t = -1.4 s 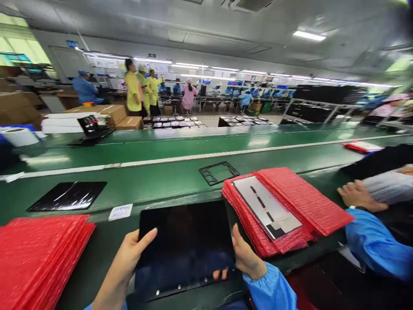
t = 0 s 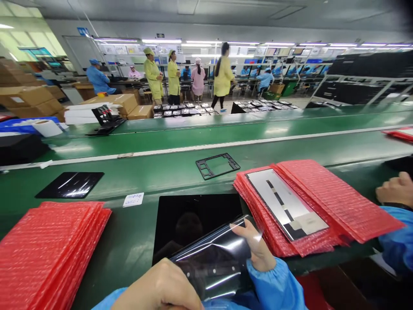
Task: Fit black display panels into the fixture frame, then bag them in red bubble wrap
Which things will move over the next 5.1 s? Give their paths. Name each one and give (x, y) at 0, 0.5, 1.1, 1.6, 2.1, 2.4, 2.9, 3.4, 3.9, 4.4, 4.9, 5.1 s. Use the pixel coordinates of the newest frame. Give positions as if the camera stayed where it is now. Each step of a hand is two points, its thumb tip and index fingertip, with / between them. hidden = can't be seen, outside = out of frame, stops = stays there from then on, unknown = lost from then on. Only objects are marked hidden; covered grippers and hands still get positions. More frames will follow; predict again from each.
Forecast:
black display panel with silver back: (199, 228) (194, 229) (189, 230) (188, 234) (200, 227) (195, 220) (212, 201) (210, 201) (229, 190) (241, 192) (234, 196) (224, 208)
black plastic tablet frame: (217, 165) (217, 165) (217, 165) (217, 165) (217, 165) (217, 165) (188, 169) (180, 175) (172, 207) (198, 240) (198, 241) (194, 244)

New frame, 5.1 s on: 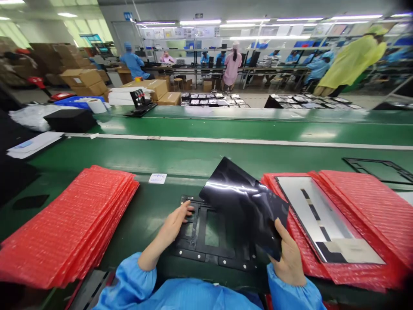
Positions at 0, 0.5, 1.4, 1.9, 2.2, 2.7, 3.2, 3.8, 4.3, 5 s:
black display panel with silver back: (245, 205) (209, 228) (207, 228) (209, 227) (209, 228) (211, 222) (214, 222) (214, 226) (210, 213) (214, 218)
left hand: (185, 207)/(193, 203) (189, 216)/(188, 202) (188, 218)/(186, 206) (188, 220)/(187, 209) (187, 219)/(186, 209) (188, 232)/(187, 208) (188, 226)/(186, 204) (185, 212)/(186, 205) (169, 203)/(172, 194) (181, 212)/(183, 203)
right hand: (266, 231)/(271, 214) (239, 227)/(246, 213) (236, 230)/(243, 216) (235, 230)/(244, 220) (236, 229)/(246, 216) (238, 246)/(238, 218) (233, 237)/(237, 212) (215, 207)/(214, 201) (255, 220)/(254, 210) (254, 232)/(243, 225)

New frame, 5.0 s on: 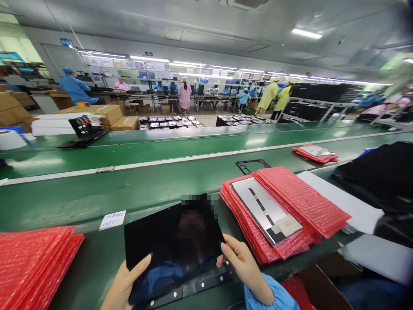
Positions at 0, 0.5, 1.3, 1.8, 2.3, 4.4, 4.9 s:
black display panel with silver back: (174, 247) (199, 213) (163, 186) (160, 188) stops
black display panel with silver back: (264, 209) (264, 209) (260, 206) (264, 209) (195, 237) (197, 214) (206, 210)
black plastic tablet frame: (253, 166) (253, 166) (253, 166) (253, 166) (253, 166) (212, 172) (174, 210)
left hand: (146, 254)/(148, 240) (166, 226)/(165, 217) (154, 184)/(151, 184) (163, 227)/(167, 221) (164, 238)/(169, 236) (198, 164)/(197, 163) (145, 201)/(149, 195)
right hand: (220, 244)/(212, 241) (245, 246)/(237, 236) (285, 221)/(291, 222) (301, 215)/(293, 209) (237, 236)/(223, 257) (230, 212)/(222, 205) (227, 217)/(221, 211)

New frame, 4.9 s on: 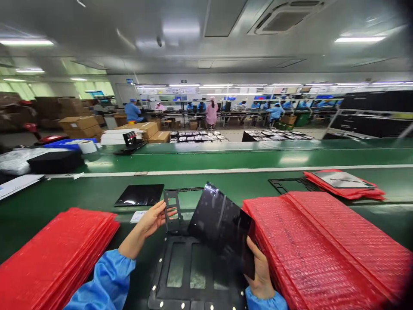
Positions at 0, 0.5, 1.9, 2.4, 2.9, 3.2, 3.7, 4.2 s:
black display panel with silver back: (223, 226) (230, 218) (192, 263) (195, 265) (193, 263) (192, 261) (193, 262) (188, 260)
black plastic tablet frame: (188, 210) (195, 264) hidden hidden hidden hidden hidden hidden
left hand: (167, 204)/(170, 199) (167, 247)/(172, 243) (170, 257)/(170, 246) (169, 260)/(168, 247) (168, 257)/(169, 248) (166, 263)/(170, 247) (171, 278)/(170, 246) (166, 254)/(170, 242)
right hand: (245, 237)/(238, 230) (252, 239)/(249, 234) unknown

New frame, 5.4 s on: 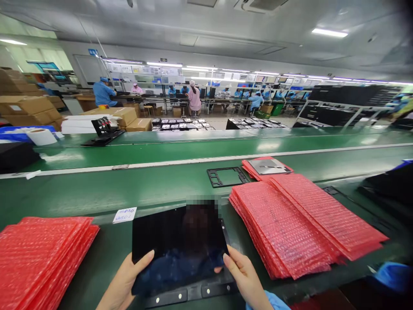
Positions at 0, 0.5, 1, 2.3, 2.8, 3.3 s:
black display panel with silver back: (181, 245) (180, 197) (168, 183) (141, 188) stops
black plastic tablet frame: (228, 177) (228, 177) (228, 177) (207, 180) (189, 196) (196, 258)
left hand: (151, 248)/(157, 239) (157, 206)/(155, 201) (153, 175)/(149, 173) (193, 175)/(187, 173) (156, 194)/(159, 187) (159, 244)/(155, 232)
right hand: (223, 254)/(211, 250) (244, 265)/(235, 253) (328, 248)/(324, 242) (288, 234)/(286, 226) (286, 236)/(287, 227) (287, 238)/(288, 228)

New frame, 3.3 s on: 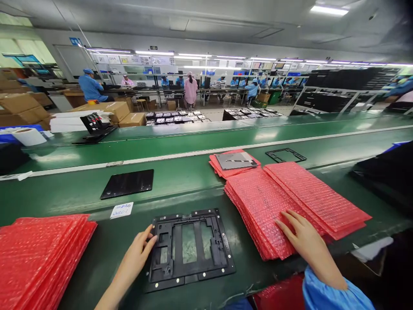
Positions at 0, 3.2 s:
bundle of panels in red bubble wrap: (234, 162) (186, 164)
left hand: (156, 236)/(153, 225) (178, 172)/(176, 171)
right hand: (279, 223)/(281, 214) (201, 166)/(200, 165)

